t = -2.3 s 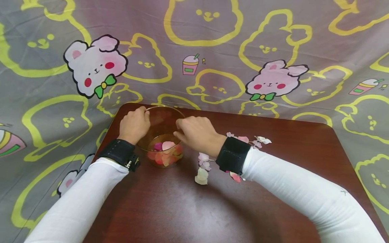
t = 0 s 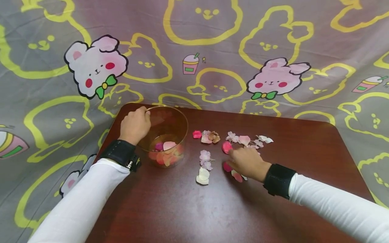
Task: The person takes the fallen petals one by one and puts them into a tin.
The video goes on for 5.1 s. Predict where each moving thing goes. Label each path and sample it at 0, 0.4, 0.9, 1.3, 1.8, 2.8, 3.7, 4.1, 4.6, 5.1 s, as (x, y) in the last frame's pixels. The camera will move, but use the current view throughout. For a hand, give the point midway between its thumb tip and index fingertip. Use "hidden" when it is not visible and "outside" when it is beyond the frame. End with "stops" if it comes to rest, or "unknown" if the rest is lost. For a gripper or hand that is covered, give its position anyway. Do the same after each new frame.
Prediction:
small white petal: (244, 177) (244, 177) (242, 172) (242, 173) (242, 174) (227, 162) (206, 154) (195, 152) (183, 140) (174, 133)
right hand: (220, 163) (228, 167) (231, 173) (229, 174) (228, 171) (215, 161) (197, 150) (189, 147) (177, 137) (169, 132)

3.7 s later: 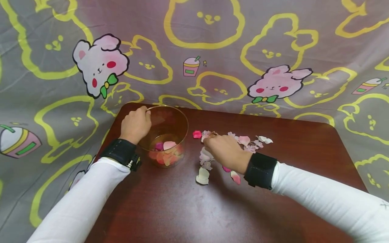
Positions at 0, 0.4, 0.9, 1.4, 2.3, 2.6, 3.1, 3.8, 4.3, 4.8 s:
small white petal: (207, 153) (195, 151) (183, 139) (175, 133) (156, 148) stops
right hand: (197, 149) (190, 146) (177, 136) (170, 131) (176, 135) (183, 136) (194, 143) (210, 158) (217, 171) (223, 177)

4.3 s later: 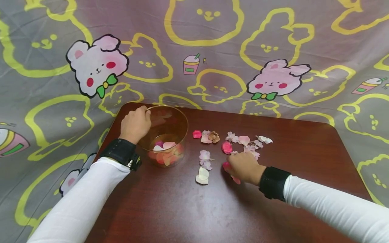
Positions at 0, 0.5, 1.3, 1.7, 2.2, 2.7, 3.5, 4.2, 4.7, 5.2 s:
pink and cream petal: (235, 178) (235, 178) hidden hidden (222, 158) (208, 152) (189, 137) (173, 129) (167, 137) hidden
right hand: (219, 169) (225, 175) (223, 174) (220, 167) (212, 158) (199, 152) (182, 141) (169, 133) (166, 134) (169, 135)

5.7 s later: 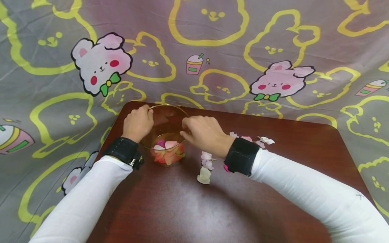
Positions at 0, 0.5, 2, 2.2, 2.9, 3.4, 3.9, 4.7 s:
magenta petal: (227, 167) (227, 167) (227, 167) (227, 167) (227, 167) (229, 168) (228, 168) (225, 159)
right hand: (176, 132) (184, 133) (212, 152) (214, 154) (218, 164) (219, 163) (220, 165) (217, 154)

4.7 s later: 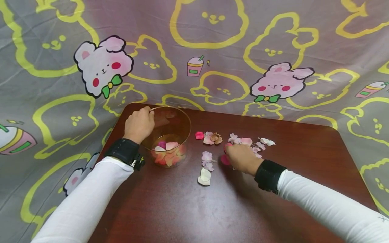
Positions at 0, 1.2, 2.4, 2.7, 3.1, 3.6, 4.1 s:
magenta petal: (226, 160) (208, 141) (179, 150) stops
right hand: (217, 155) (204, 137) (179, 130) (183, 135) (188, 145) (191, 159) (193, 172)

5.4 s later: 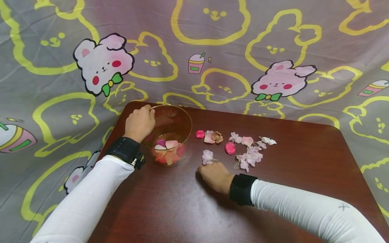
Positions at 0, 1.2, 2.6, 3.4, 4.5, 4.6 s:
large cream petal: (202, 175) (201, 151) (188, 128) (181, 143) stops
right hand: (196, 172) (192, 147) (184, 129) (176, 131) (203, 120) (206, 121)

